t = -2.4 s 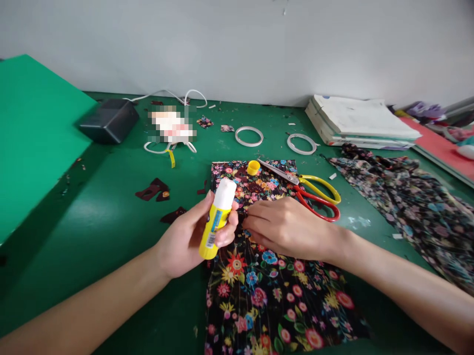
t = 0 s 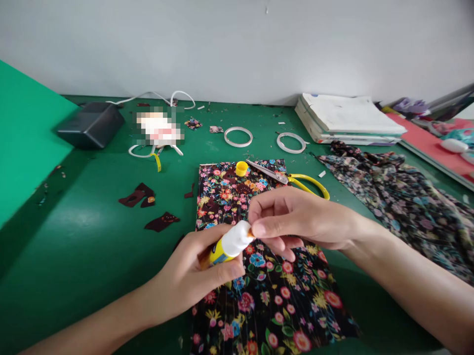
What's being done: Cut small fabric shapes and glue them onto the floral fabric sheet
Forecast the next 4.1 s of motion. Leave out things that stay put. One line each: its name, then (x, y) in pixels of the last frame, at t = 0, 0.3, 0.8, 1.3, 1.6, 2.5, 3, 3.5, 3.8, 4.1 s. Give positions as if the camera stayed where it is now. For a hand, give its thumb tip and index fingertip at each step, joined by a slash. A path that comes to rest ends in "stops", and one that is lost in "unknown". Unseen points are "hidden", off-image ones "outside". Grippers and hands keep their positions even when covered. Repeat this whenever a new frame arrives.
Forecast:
yellow glue stick: (228, 246) (229, 248) (227, 254) (227, 248) (226, 245) (242, 273) stops
tiny orange fabric cutout: (250, 233) (250, 235) (249, 245) (248, 237) (250, 233) (263, 178) (244, 179) stops
left hand: (254, 263)/(238, 268) (252, 263)/(237, 272) (251, 270)/(237, 274) (251, 263)/(234, 272) (251, 263)/(233, 268) (257, 295)/(264, 271) (259, 298)/(265, 265) stops
right hand: (245, 241)/(261, 240) (243, 246)/(259, 243) (244, 256)/(257, 247) (244, 244)/(257, 246) (247, 223)/(257, 238) (265, 172)/(266, 178) (247, 173)/(246, 177) (250, 174)/(248, 180) (251, 178)/(251, 181) (249, 177)/(249, 181)

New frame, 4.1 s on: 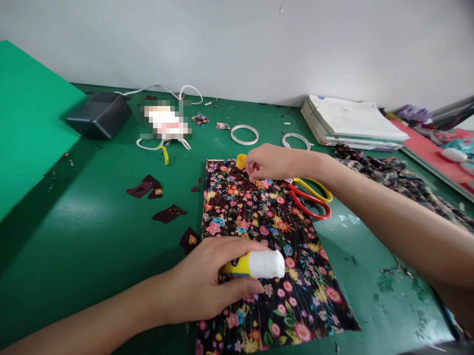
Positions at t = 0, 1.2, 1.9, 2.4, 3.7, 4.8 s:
yellow glue stick: (250, 264) (251, 263) (212, 211) (211, 211) (237, 243) (242, 252)
tiny orange fabric cutout: (246, 236) (246, 236) (246, 237) (246, 238) (263, 221) (278, 175)
left hand: (266, 290)/(272, 257) (264, 285)/(270, 257) (223, 200)/(237, 196) (223, 197)/(237, 194) (258, 256)/(249, 269) (258, 267)/(268, 244)
right hand: (255, 174)/(254, 178) (263, 189)/(247, 178) (273, 192)/(256, 186) (251, 232)/(247, 238) (254, 227)/(258, 224) (267, 181)/(284, 187)

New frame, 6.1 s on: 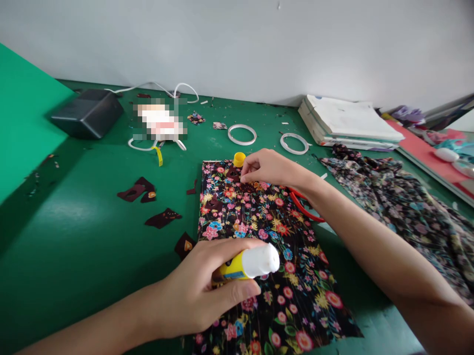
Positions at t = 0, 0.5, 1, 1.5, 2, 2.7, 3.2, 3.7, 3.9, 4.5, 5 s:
yellow glue stick: (246, 263) (246, 263) (245, 264) (246, 261) (248, 265) (269, 337) (268, 335) (245, 275) (243, 275) (250, 285) (250, 291)
tiny orange fabric cutout: hidden hidden hidden hidden hidden hidden (236, 232) (296, 259) (280, 263) (285, 270) (286, 282)
left hand: (260, 284)/(271, 253) (258, 285)/(270, 257) (263, 285)/(267, 256) (260, 284)/(267, 252) (267, 296)/(271, 262) outside/(289, 311) outside/(288, 309) (261, 305)/(262, 290) (262, 304)/(249, 305) (269, 315)/(279, 288) (265, 319)/(275, 287)
right hand: (242, 179)/(243, 180) (242, 175)/(246, 173) (265, 188)/(240, 179) (275, 194)/(248, 181) (278, 199)/(253, 181) (254, 207)/(242, 209) (240, 225)/(238, 233) (288, 258)/(295, 253) (277, 274)/(285, 261) (278, 269)/(275, 266) (285, 296)/(285, 278)

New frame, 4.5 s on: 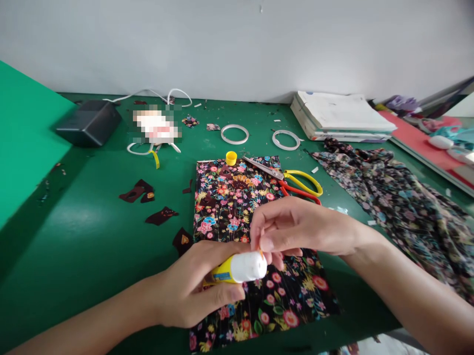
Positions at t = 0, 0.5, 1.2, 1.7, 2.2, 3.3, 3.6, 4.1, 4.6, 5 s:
yellow glue stick: (235, 269) (238, 276) (241, 276) (240, 273) (239, 272) (238, 268) (242, 275) stops
tiny orange fabric cutout: (261, 253) (262, 264) (265, 265) (268, 247) (265, 258) (258, 237) (266, 175) (234, 180) stops
left hand: (249, 292)/(261, 271) (249, 298)/(260, 272) (249, 297)/(261, 271) (252, 291)/(262, 268) (251, 293)/(265, 270) (251, 291)/(263, 266) (254, 296)/(262, 266) (256, 300)/(262, 268) stops
right hand: (254, 252)/(255, 252) (258, 273)/(263, 261) (261, 271)/(272, 263) (269, 253)/(279, 249) (264, 263)/(271, 260) (259, 226)/(265, 228) (264, 169)/(267, 174) (237, 174)/(237, 181) (234, 176)/(234, 182) (232, 176)/(231, 182)

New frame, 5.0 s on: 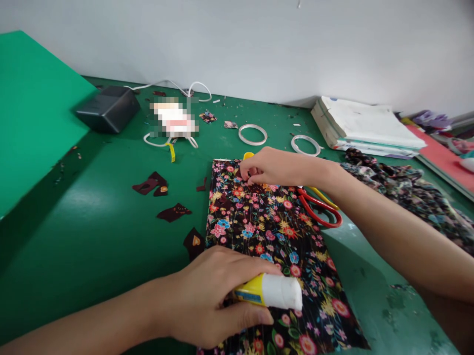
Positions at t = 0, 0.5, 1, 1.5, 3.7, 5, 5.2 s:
yellow glue stick: (264, 290) (265, 291) (264, 289) (263, 288) (123, 221) stops
yellow glue cap: (249, 156) (249, 156) (249, 156) (249, 156) (249, 156) (101, 180) (88, 185)
brown fabric scrap with orange leaf motif: (194, 242) (194, 242) (194, 242) (194, 242) (192, 261) hidden hidden
left hand: (285, 327)/(283, 285) (285, 331)/(283, 286) (282, 331)/(281, 282) (284, 329)/(281, 282) (203, 259)/(216, 240) (257, 282)/(277, 287) (258, 282)/(278, 285)
right hand: (250, 178)/(248, 183) (265, 190)/(245, 181) (273, 178)/(247, 161) (271, 184)/(246, 167) unknown

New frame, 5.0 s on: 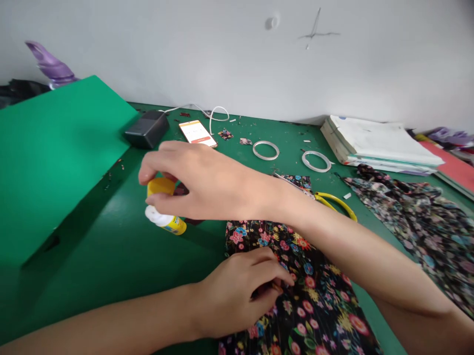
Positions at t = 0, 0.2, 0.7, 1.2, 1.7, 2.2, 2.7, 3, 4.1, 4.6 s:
yellow glue stick: (167, 221) (167, 221) (154, 206) (160, 214) (164, 216) stops
yellow glue cap: (161, 188) (153, 191) (139, 201) (148, 211) (152, 209) stops
scissors with red and yellow handles: (313, 195) (313, 195) (313, 195) (313, 195) (313, 195) (313, 195) (314, 197) (313, 197) hidden (316, 238)
brown fabric scrap with orange leaf motif: hidden hidden hidden hidden (260, 249) (265, 243) (269, 245) (269, 238) (257, 224) (250, 218)
left hand: (275, 286)/(295, 291) (276, 285)/(295, 290) (275, 285)/(294, 289) (274, 283)/(293, 285) (278, 261)/(269, 245) (271, 244)/(270, 256) (270, 243)/(267, 264) (261, 232)/(266, 259) (258, 227)/(257, 229) (252, 219)/(246, 232)
right hand: (154, 194)/(150, 191) (152, 195)/(154, 207) (142, 203)/(146, 213) (144, 217)/(134, 203) (263, 252)/(279, 250) (268, 238)/(281, 249) (315, 204)/(324, 202) (317, 206)/(319, 200) unknown

